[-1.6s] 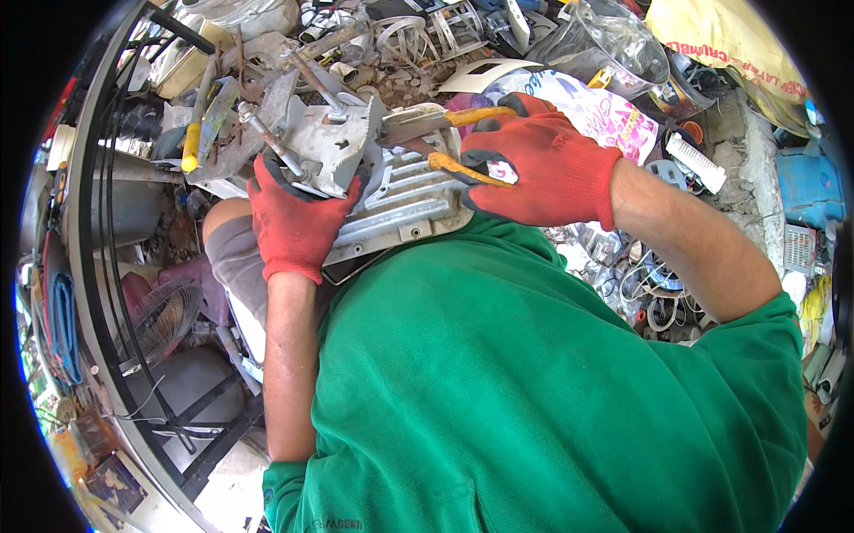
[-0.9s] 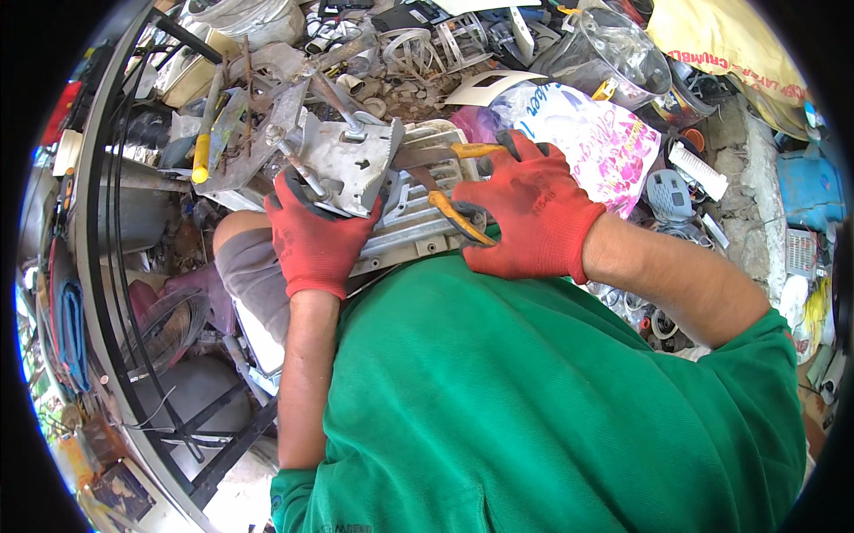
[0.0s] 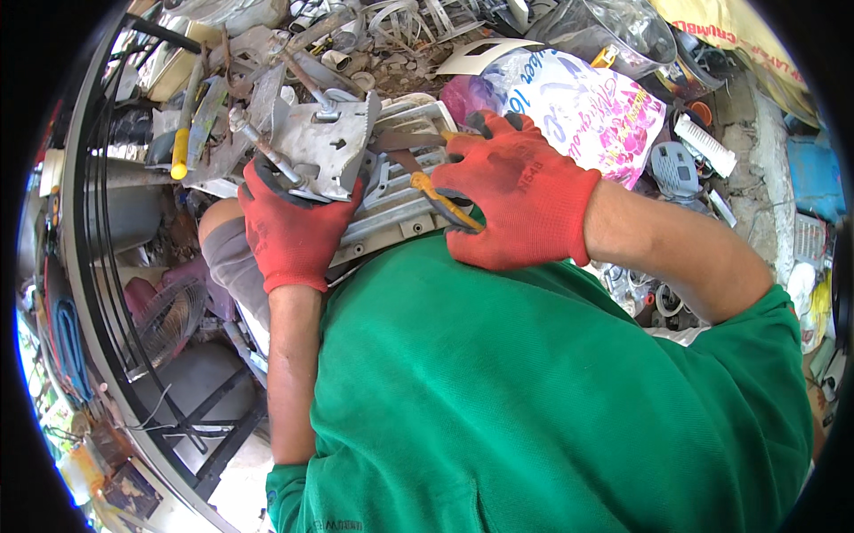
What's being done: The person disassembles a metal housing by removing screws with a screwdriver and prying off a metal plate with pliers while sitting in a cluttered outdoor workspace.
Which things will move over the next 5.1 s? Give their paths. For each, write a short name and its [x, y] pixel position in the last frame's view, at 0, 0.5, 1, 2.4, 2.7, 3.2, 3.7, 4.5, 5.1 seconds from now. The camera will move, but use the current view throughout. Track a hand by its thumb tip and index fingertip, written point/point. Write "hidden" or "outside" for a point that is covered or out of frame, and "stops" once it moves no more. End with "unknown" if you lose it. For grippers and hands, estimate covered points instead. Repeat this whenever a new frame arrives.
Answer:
ribbed white metal housing: [394, 187] [391, 180] [390, 181] [386, 186] [379, 184] [389, 185] [375, 184] [383, 186] [378, 190]
grey metal bracket with two long bolts: [327, 147] [323, 141] [324, 143] [314, 156] [319, 148] [314, 153] [318, 148] [310, 154] [318, 152]
yellow-handled pliers: [424, 157] [427, 155] [413, 152] [410, 144] [402, 171] [420, 123] [391, 169] [401, 144] [395, 161]
left hand: [353, 184]/[268, 152] [352, 184]/[267, 153] [356, 183]/[269, 155] [351, 192]/[266, 166] [352, 189]/[265, 163] [350, 196]/[263, 166] [356, 191]/[269, 168] [349, 198]/[261, 173] [353, 193]/[270, 166]
right hand: [465, 235]/[448, 181] [463, 240]/[454, 178] [450, 245]/[446, 184] [477, 211]/[470, 172] [434, 246]/[430, 178] [488, 164]/[456, 123] [419, 247]/[429, 183] [452, 203]/[450, 159] [423, 234]/[426, 173]

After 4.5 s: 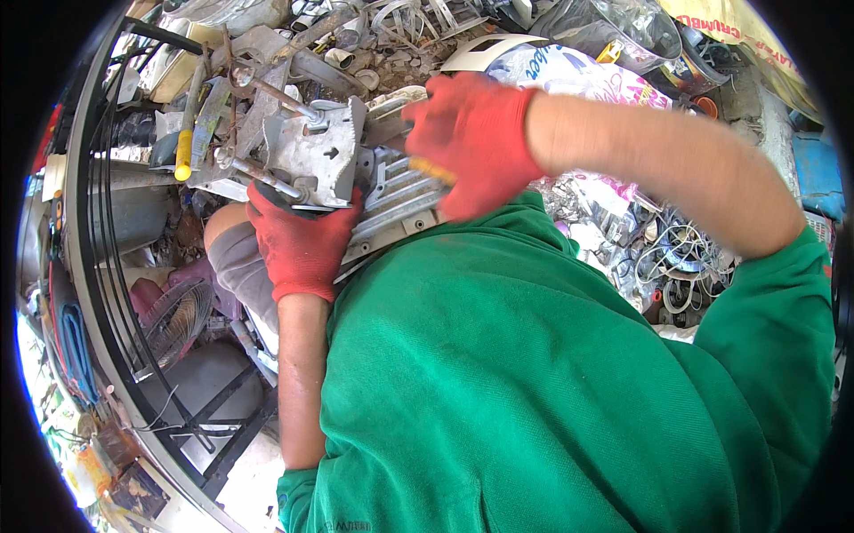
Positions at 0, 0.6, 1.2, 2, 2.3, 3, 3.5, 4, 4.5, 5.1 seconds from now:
ribbed white metal housing: [390, 184] [384, 188] [394, 184] [390, 185] [379, 185] [371, 201] [356, 201] [348, 189] [291, 237] [281, 238]
grey metal bracket with two long bolts: [315, 152] [323, 150] [324, 140] [331, 135] [318, 131] [317, 148] [318, 148] [297, 146] [248, 177] [253, 187]
yellow-handled pliers: [407, 143] [402, 160] [414, 135] [418, 155] [421, 182] [383, 289] [383, 289] [383, 289] hidden hidden
left hand: [355, 196]/[265, 173] [359, 192]/[274, 165] [353, 184]/[270, 154] [359, 182]/[264, 150] [337, 170]/[266, 147] [349, 197]/[257, 169] [353, 199]/[260, 178] [313, 201]/[247, 169] [249, 261]/[238, 275] [312, 231]/[294, 214]
right hand: [460, 201]/[457, 156] [431, 233]/[433, 171] [460, 176]/[460, 149] [450, 220]/[441, 167] [482, 223]/[463, 182] [375, 150]/[381, 120] [358, 147]/[370, 124] [371, 130]/[373, 107] [340, 198]/[345, 157] [339, 208]/[336, 145]

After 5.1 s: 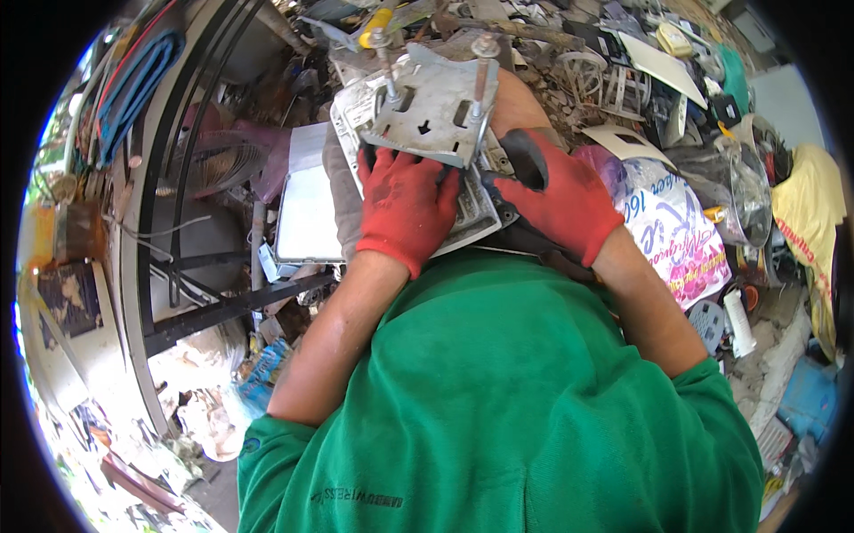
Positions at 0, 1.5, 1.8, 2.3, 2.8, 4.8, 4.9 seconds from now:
ribbed white metal housing: [420, 167] [433, 146] [434, 147] [440, 150] [450, 142] [471, 133] [470, 134]
grey metal bracket with two long bolts: [430, 107] [463, 105] [465, 106] [473, 110] [485, 112] [519, 101] [519, 102]
left hand: [450, 182]/[444, 156] [478, 178]/[481, 157] [476, 182]/[480, 163] [478, 184]/[483, 166] [488, 181]/[484, 155] [514, 180]/[520, 155] [514, 180]/[520, 155]
right hand: [500, 184]/[521, 136] [538, 149]/[538, 72] [518, 128]/[508, 66] [522, 130]/[518, 92] [527, 137]/[533, 98] [564, 126]/[574, 81] [563, 127]/[572, 83]

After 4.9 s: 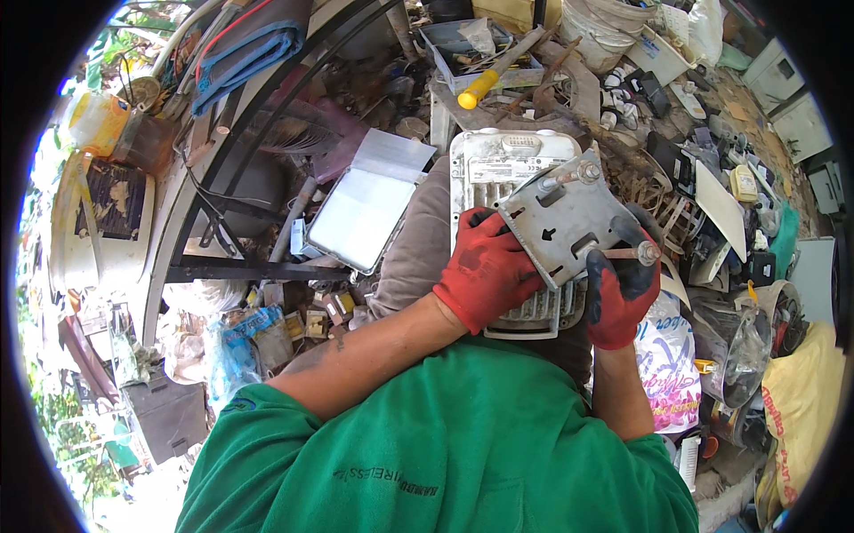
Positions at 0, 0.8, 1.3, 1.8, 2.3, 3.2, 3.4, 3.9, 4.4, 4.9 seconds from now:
grey metal bracket with two long bolts: [568, 221] [563, 219] [555, 218] [553, 217] [552, 220] [540, 211] stops
left hand: [534, 284]/[549, 266] [529, 278]/[546, 261] [524, 278]/[544, 264] [522, 281]/[540, 265] [522, 284]/[539, 266] [505, 280]/[524, 264] [507, 277]/[528, 260] [508, 278]/[526, 259] [508, 280]/[529, 267] [502, 277]/[524, 263]
right hand: [592, 260]/[619, 224] [593, 258]/[615, 220] [584, 257]/[608, 221] [579, 256]/[607, 220] [575, 255]/[605, 220] [565, 256]/[594, 222] stops

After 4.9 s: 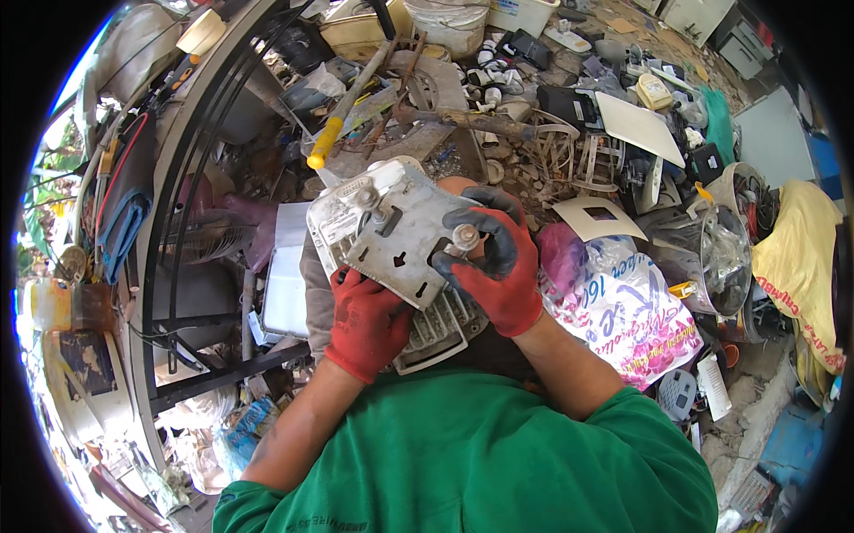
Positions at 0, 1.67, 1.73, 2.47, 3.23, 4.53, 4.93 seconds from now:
ribbed white metal housing: [396, 261] [388, 273] [384, 274] [384, 273] [384, 273] [377, 282] [376, 284]
grey metal bracket with two long bolts: [408, 237] [440, 225] [437, 222] [446, 212] [439, 213] [521, 191] [518, 186]
left hand: [408, 310]/[420, 290] [433, 295]/[436, 274] [433, 294]/[433, 273] [437, 288]/[440, 265] [429, 287]/[432, 264] [388, 358]/[369, 284] [454, 358]/[433, 263]
right hand: [444, 270]/[457, 222] [467, 251]/[476, 206] [468, 248]/[480, 203] [483, 238]/[496, 200] [475, 236]/[483, 203] [511, 213]/[513, 189] [540, 204]/[520, 184]

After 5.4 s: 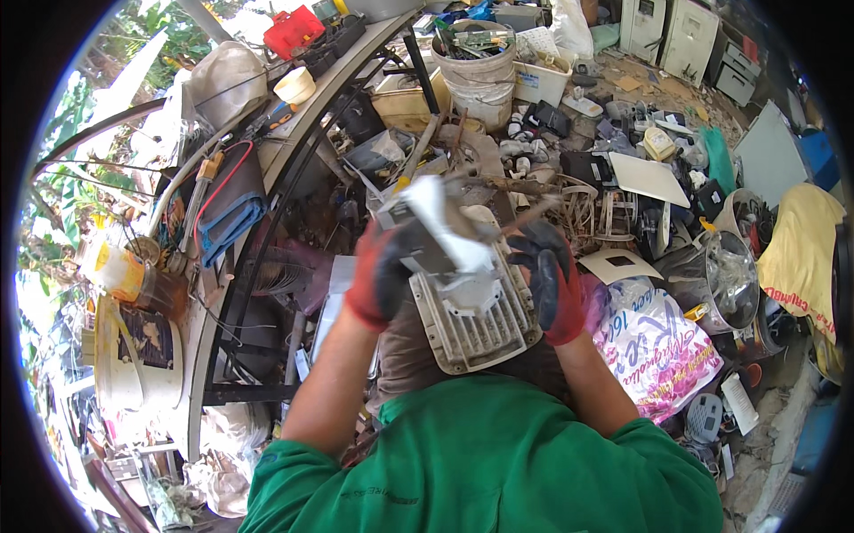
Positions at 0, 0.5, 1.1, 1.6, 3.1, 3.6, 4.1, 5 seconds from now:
ribbed white metal housing: [472, 298] [472, 298] [468, 291] [404, 296] [322, 396] [293, 398] [333, 340] [697, 447]
grey metal bracket with two long bolts: [443, 229] [350, 310] [349, 308] [349, 308] [349, 308] [349, 308] hidden hidden
yellow-handled pliers: hidden [558, 387] [564, 396] [563, 383] hidden [228, 178] hidden hidden
left hand: [403, 232]/[419, 204] [325, 313]/[326, 316] [455, 268]/[411, 229] [391, 233]/[350, 200] [373, 453]/[377, 446] [358, 440]/[332, 416] [297, 395]/[279, 375] [615, 376]/[619, 364]
right hand: [551, 254]/[539, 226] [572, 254]/[565, 246] [564, 426]/[584, 385] [558, 412]/[580, 363] [515, 357]/[499, 344] [245, 202]/[227, 152] [197, 184]/[169, 146] [691, 459]/[695, 459]

